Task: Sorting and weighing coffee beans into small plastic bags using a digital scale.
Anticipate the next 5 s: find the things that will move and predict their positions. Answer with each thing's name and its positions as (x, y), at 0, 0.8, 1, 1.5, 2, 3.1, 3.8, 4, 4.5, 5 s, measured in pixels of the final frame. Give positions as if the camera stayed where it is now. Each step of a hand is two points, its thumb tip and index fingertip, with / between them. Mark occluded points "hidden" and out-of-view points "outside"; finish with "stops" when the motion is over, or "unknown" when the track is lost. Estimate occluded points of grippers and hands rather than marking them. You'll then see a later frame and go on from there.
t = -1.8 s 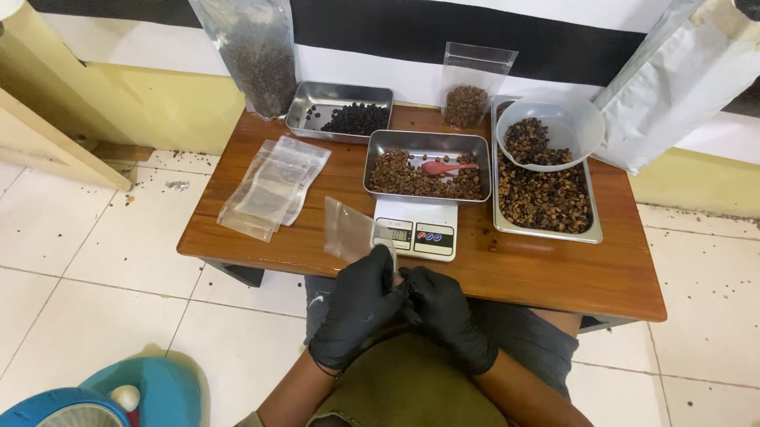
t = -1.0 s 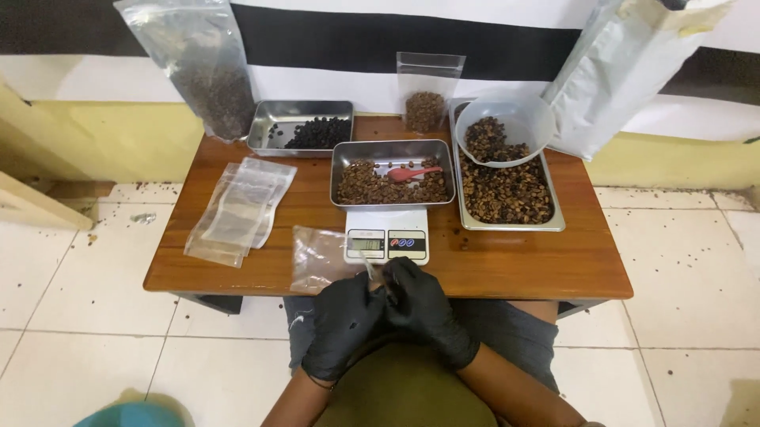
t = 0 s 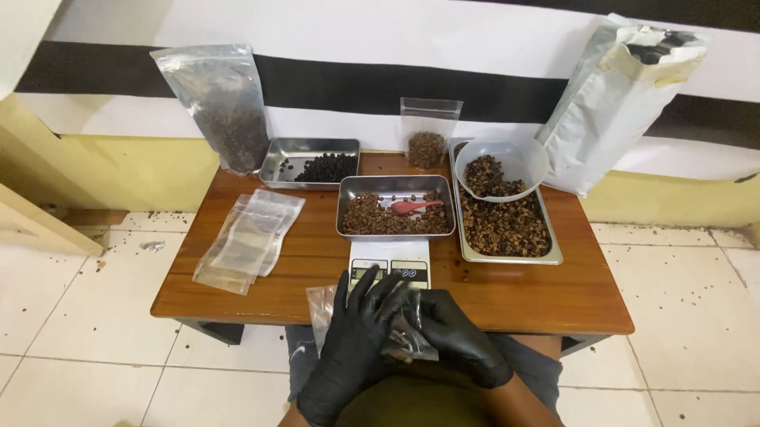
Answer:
small clear zip bag: (374, 323) (370, 293) (388, 286) (423, 265) (416, 267) (339, 201) (339, 180) (340, 176) (339, 164) (351, 152)
left hand: (406, 362)/(402, 280) (402, 313)/(391, 246) (420, 324)/(391, 247) (346, 275)/(354, 273) (346, 265)/(346, 263) (299, 200)/(279, 187) (327, 177)/(289, 162) (352, 182)/(288, 160) (357, 181)/(327, 134) (379, 175)/(330, 130)
right hand: (401, 305)/(398, 321) (415, 293)/(417, 280) (435, 292)/(431, 288) (492, 264)/(490, 257) (485, 263)/(478, 258) (342, 315)/(340, 303) (335, 311)/(333, 295) (335, 321)/(327, 297) (434, 209)/(413, 187) (422, 204)/(421, 195)

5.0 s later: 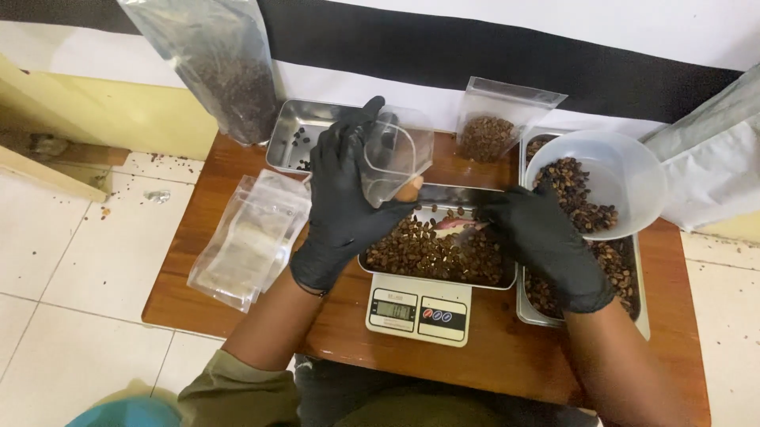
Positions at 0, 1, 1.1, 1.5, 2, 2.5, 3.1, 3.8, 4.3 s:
small clear zip bag: (392, 160) (396, 198) (400, 200) (399, 200) (396, 185) (398, 194) (404, 199) stops
red plastic spoon: (461, 224) (463, 222) (467, 211) (440, 202) (445, 195) (458, 220) (438, 193) (452, 233) (476, 188)
left hand: (429, 197)/(364, 124) (426, 238)/(419, 156) (424, 240)/(418, 154) (427, 231)/(416, 149) (409, 219)/(400, 141) (415, 226)/(412, 151) (422, 234)/(413, 153) stops
right hand: (478, 227)/(478, 214) (483, 220)/(477, 210) (487, 212)/(479, 197) (479, 200)/(468, 190) (480, 213)/(461, 191) (483, 218)/(468, 220) (477, 201)/(466, 196) (473, 232)/(464, 227) (512, 193)/(500, 184)

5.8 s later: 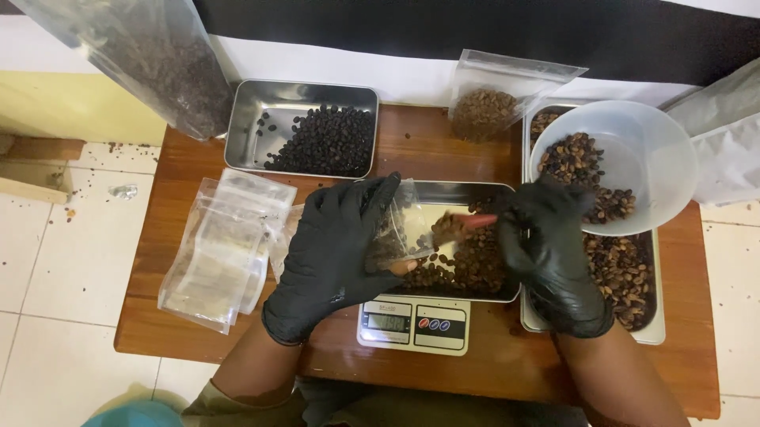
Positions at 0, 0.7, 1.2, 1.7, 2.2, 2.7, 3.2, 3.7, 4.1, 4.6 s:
small clear zip bag: (389, 230) (384, 227) (336, 190) (375, 199) (397, 218) (390, 227) (374, 229) stops
red plastic spoon: (471, 222) (473, 195) (466, 200) (428, 227) (458, 247) (473, 207) (461, 197) (448, 259) (467, 217) (469, 202)
left hand: (413, 272)/(394, 175) (406, 266)/(397, 175) (350, 223)/(316, 138) (406, 251)/(369, 152) (405, 269)/(404, 163) (412, 274)/(410, 183) (398, 269)/(397, 184) (398, 270)/(399, 188) (400, 275)/(403, 190) (402, 275)/(402, 192)
right hand: (510, 218)/(501, 220) (522, 204)/(509, 192) (507, 212)/(486, 189) (469, 235)/(460, 233) (482, 244)/(470, 236) (520, 213)/(513, 213) (498, 210)/(467, 188) (475, 252)/(456, 248) (508, 211)/(498, 208) (510, 217)/(493, 196)

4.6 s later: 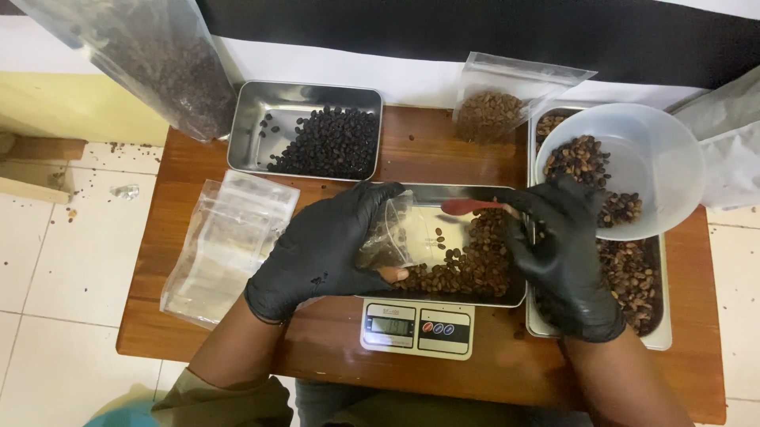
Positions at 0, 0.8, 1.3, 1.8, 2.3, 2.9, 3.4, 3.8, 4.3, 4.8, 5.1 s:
red plastic spoon: (474, 205) (453, 265) (463, 256) (438, 234) (491, 229) (460, 259) (434, 235) (440, 232) (460, 268) (478, 215) (441, 223)
left hand: (407, 279)/(407, 196) (403, 281)/(407, 191) (402, 280)/(407, 193) (407, 275)/(409, 195) (406, 275)/(407, 192) (411, 286)/(401, 183) stops
right hand: (516, 220)/(498, 199) (486, 270)/(458, 257) (498, 247)/(482, 249) (491, 233)/(477, 230) (516, 223)/(504, 208) (484, 260)/(480, 244) (482, 238)/(474, 225) (485, 244)/(469, 229) (482, 265)/(481, 257) (510, 212)/(513, 206) (486, 240)/(469, 215)

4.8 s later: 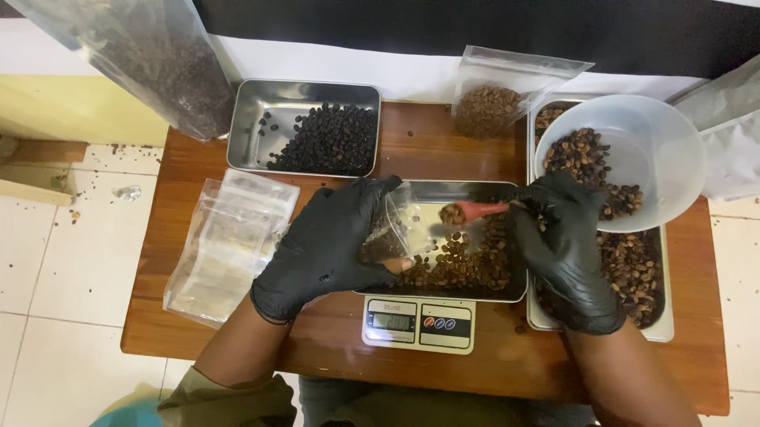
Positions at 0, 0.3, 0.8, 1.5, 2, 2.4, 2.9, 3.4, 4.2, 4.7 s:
red plastic spoon: (477, 210) (441, 218) (454, 226) (471, 235) (477, 202) (460, 253) (462, 250) (456, 196) (466, 263) (473, 206)
right hand: (510, 206)/(513, 200) (486, 234)/(468, 210) (468, 240)/(465, 246) (514, 227)/(498, 218) (508, 223)/(493, 194) (486, 257)/(473, 245) (485, 239)/(489, 235) (502, 219)/(487, 195) (481, 256)/(472, 248) (519, 208)/(517, 200)

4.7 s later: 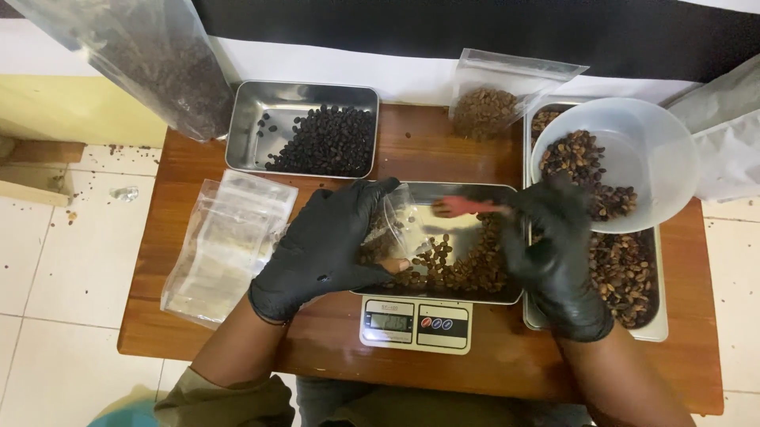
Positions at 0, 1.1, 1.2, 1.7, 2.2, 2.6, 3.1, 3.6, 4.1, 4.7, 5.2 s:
red plastic spoon: (470, 206) (469, 226) (478, 203) (456, 206) (463, 263) (474, 214) (484, 208) (501, 229) (489, 260) (488, 229) (433, 226)
left hand: (408, 275)/(398, 182) (408, 276)/(395, 181) (407, 278)/(396, 182) (407, 279)/(398, 182) (409, 275)/(397, 180) (408, 276)/(398, 179) (408, 277)/(397, 181) (405, 270)/(400, 186) (406, 275)/(400, 186) (407, 276)/(404, 189) (411, 279)/(410, 192)
right hand: (516, 209)/(513, 201) (498, 217)/(498, 208) (509, 203)/(508, 198) (486, 224)/(477, 206) (483, 253)/(477, 252) (521, 213)/(509, 203) (512, 216)/(507, 185) (520, 223)/(504, 216) (501, 245)/(498, 244) (521, 213)/(504, 211) (495, 229)/(477, 225)

